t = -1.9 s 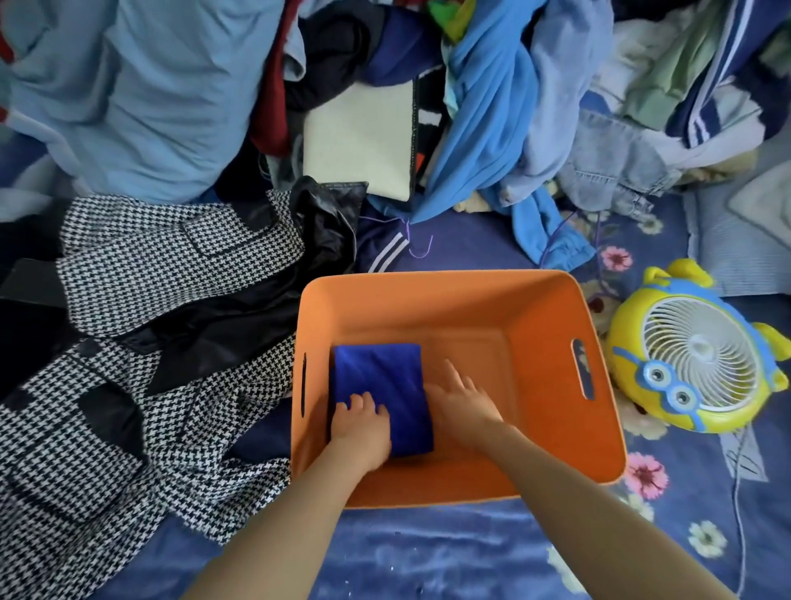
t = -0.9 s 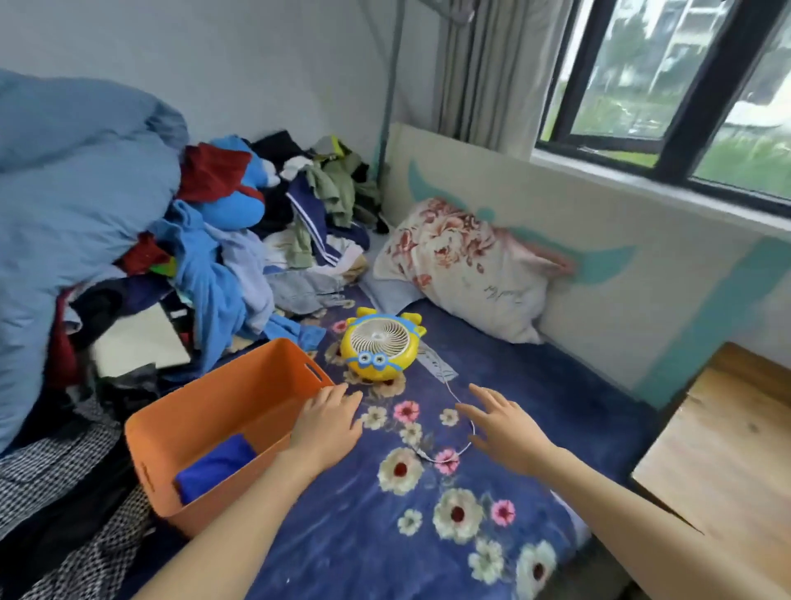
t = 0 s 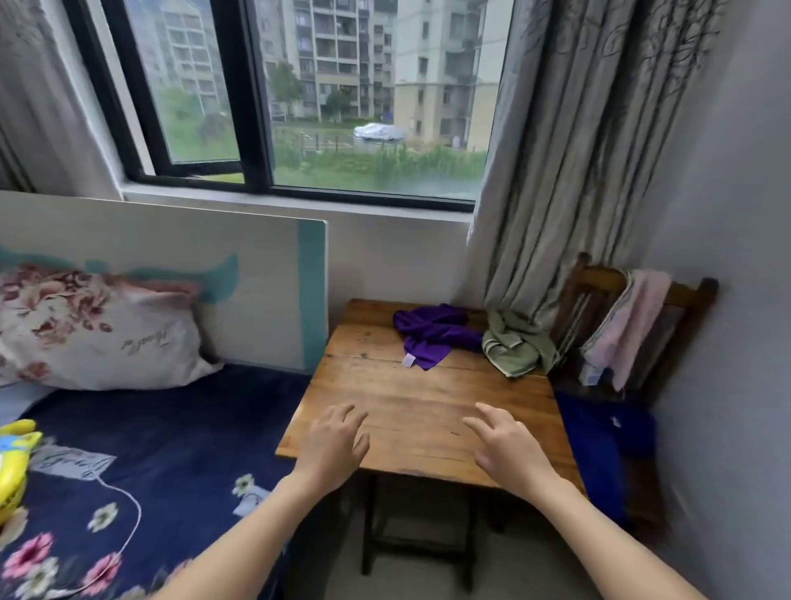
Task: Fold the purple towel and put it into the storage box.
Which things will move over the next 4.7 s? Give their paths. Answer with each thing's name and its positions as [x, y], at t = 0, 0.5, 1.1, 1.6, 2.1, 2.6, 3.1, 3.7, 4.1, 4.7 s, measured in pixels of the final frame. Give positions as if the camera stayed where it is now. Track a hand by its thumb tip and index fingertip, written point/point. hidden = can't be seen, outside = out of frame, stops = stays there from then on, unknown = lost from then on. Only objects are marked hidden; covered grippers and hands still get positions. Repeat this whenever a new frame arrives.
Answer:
purple towel: [433, 333] [433, 333] [433, 333] [433, 333] [433, 333] [430, 325] [439, 313] [437, 303] [416, 303] [417, 309]
left hand: [370, 431]/[366, 407] [393, 384]/[389, 371] [465, 380]/[457, 377] [443, 360]/[435, 358] [429, 373]/[427, 369] [417, 309]/[418, 318] [402, 270]/[408, 267] [371, 243]/[379, 238] [351, 253]/[355, 251] [370, 286]/[375, 283]
right hand: [478, 485]/[467, 444] [509, 397]/[502, 376] [543, 374]/[531, 358] [482, 360]/[473, 352] [462, 370]/[451, 359] [445, 337]/[444, 338] [463, 290]/[461, 288] [458, 268]/[467, 269] [461, 278]/[460, 273] [476, 289]/[473, 282]

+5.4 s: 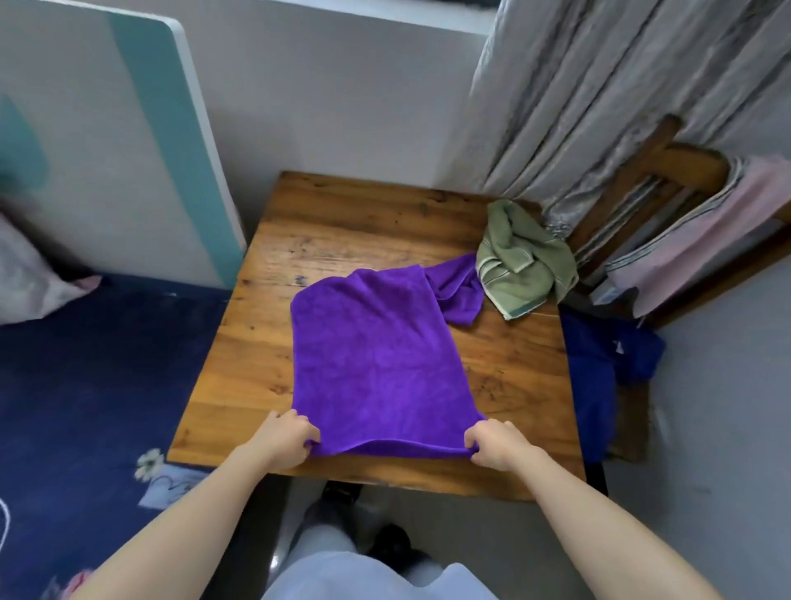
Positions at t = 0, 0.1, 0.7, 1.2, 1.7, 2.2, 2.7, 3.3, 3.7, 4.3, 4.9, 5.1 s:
purple towel: [377, 359] [379, 363] [387, 332] [396, 329] [416, 356] [431, 357] [430, 272] [396, 200] [391, 195] [381, 196] [377, 233] [380, 363]
left hand: [306, 437]/[318, 438] [309, 439]/[325, 431] [372, 258]/[375, 250] [394, 302]/[394, 311] [424, 314]/[422, 322] [460, 290]/[450, 293] [405, 174]/[410, 170] [335, 92]/[328, 89] [314, 92]/[308, 81] [316, 116]/[309, 108] [336, 175]/[317, 166] [345, 226]/[333, 217]
right hand: [472, 449]/[469, 452] [464, 452]/[466, 447] [449, 275]/[451, 272] [452, 278]/[445, 279] [498, 342]/[496, 335] [486, 311]/[499, 314] [491, 256]/[504, 244] [472, 170]/[477, 162] [468, 171]/[478, 188] [472, 173]/[474, 165] [431, 198]/[438, 191] [423, 227]/[425, 219]

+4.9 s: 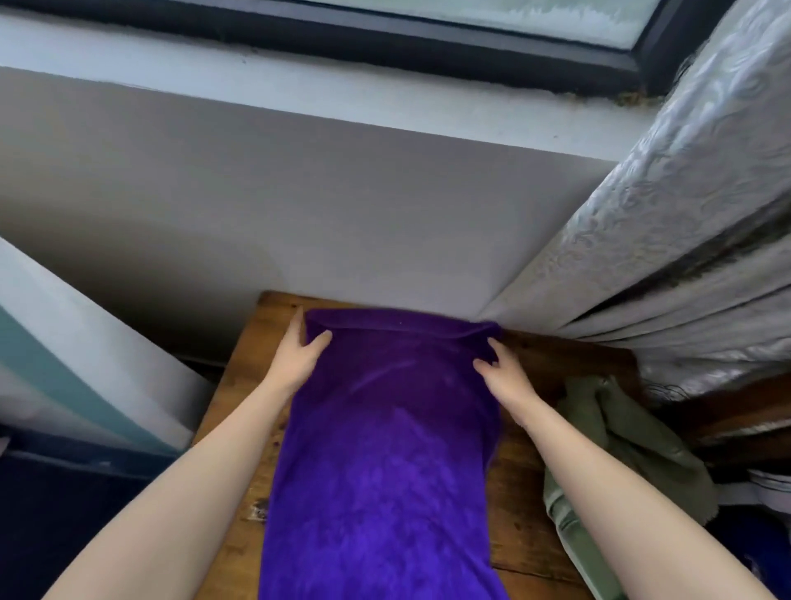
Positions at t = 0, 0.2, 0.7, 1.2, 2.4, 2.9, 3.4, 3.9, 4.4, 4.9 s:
purple towel: [387, 452] [393, 475] [393, 475] outside outside outside outside outside [373, 522] [370, 543]
left hand: [328, 332]/[303, 310] [341, 404]/[325, 378] outside outside outside outside outside [246, 472]/[247, 461] [296, 388]/[296, 380] [288, 458]/[285, 433]
right hand: [474, 362]/[484, 341] [460, 410]/[463, 386] outside outside outside outside outside [525, 528]/[521, 544] [476, 439]/[481, 425] [475, 511]/[482, 485]

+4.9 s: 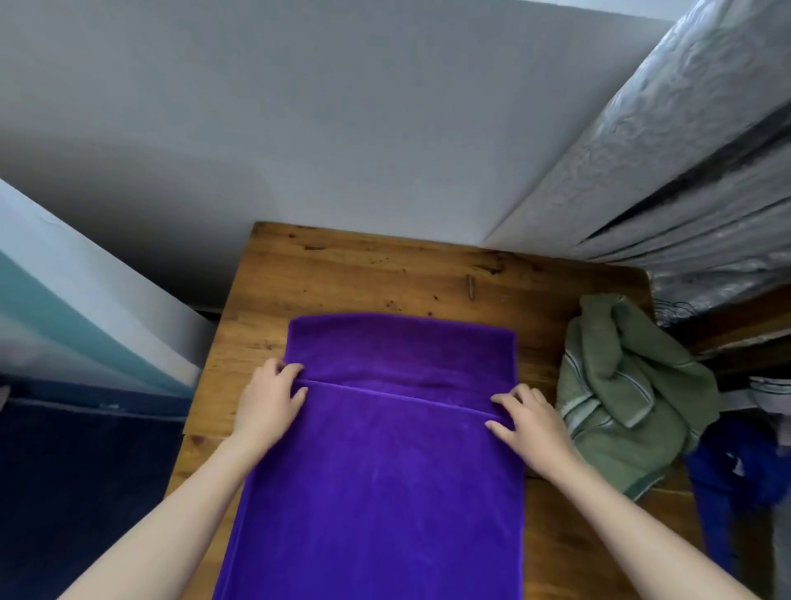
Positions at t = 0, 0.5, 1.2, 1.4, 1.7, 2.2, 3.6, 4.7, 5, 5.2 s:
purple towel: [388, 460] [387, 464] [391, 430] [390, 433] [400, 408] [455, 355] [406, 500] outside stops
left hand: [300, 388]/[295, 365] [280, 404]/[275, 403] [312, 317]/[316, 302] [308, 319]/[314, 311] [269, 265]/[281, 260] [140, 440]/[149, 433] [299, 394]/[283, 360] [207, 550]/[207, 561] outside outside
right hand: [488, 427]/[494, 403] [520, 422]/[513, 419] [504, 335]/[504, 323] [497, 347]/[497, 324] [545, 303]/[542, 304] [759, 446]/outside [516, 386]/[525, 354] [612, 549]/[601, 541] outside outside

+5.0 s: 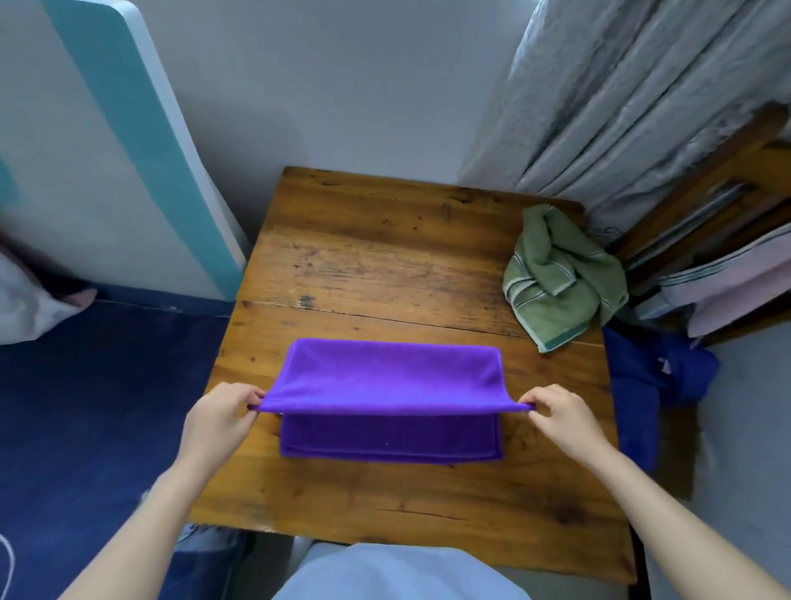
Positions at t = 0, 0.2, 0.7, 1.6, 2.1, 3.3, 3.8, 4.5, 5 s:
purple towel: [393, 396] [394, 403] [394, 411] [394, 411] [391, 412] [326, 404] [324, 410] [324, 401] [332, 394]
left hand: [250, 419]/[259, 407] [258, 444]/[264, 434] [263, 525]/[275, 483] [330, 413]/[316, 375] [300, 463]/[299, 419] [269, 431]/[279, 415] [279, 428]/[277, 411] [320, 506]/[328, 442] [311, 450]/[330, 425]
right hand: [528, 416]/[517, 410] [525, 434]/[516, 425] [489, 488]/[496, 471] [496, 408]/[511, 387] [470, 438]/[492, 443] [288, 441]/[291, 417] [364, 452]/[363, 438] [366, 456]/[349, 432] [378, 484]/[352, 426]

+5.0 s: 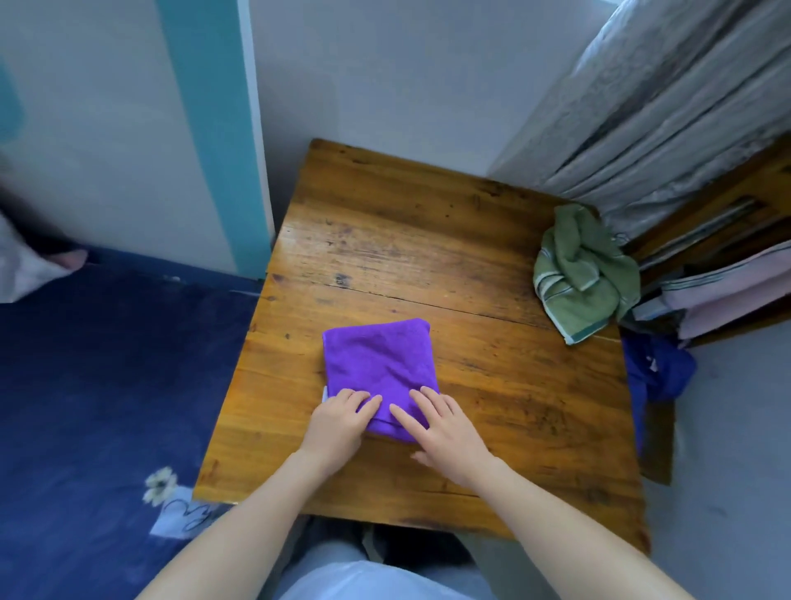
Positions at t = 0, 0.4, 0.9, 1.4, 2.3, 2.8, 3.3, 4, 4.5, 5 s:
purple towel: [381, 374] [394, 367] [372, 439] outside hidden hidden hidden outside outside outside
left hand: [354, 429]/[374, 404] [353, 390]/[380, 367] [324, 482]/[347, 442] outside unknown
right hand: [420, 464]/[399, 406] [430, 376]/[422, 368] [427, 400]/[414, 408] outside unknown

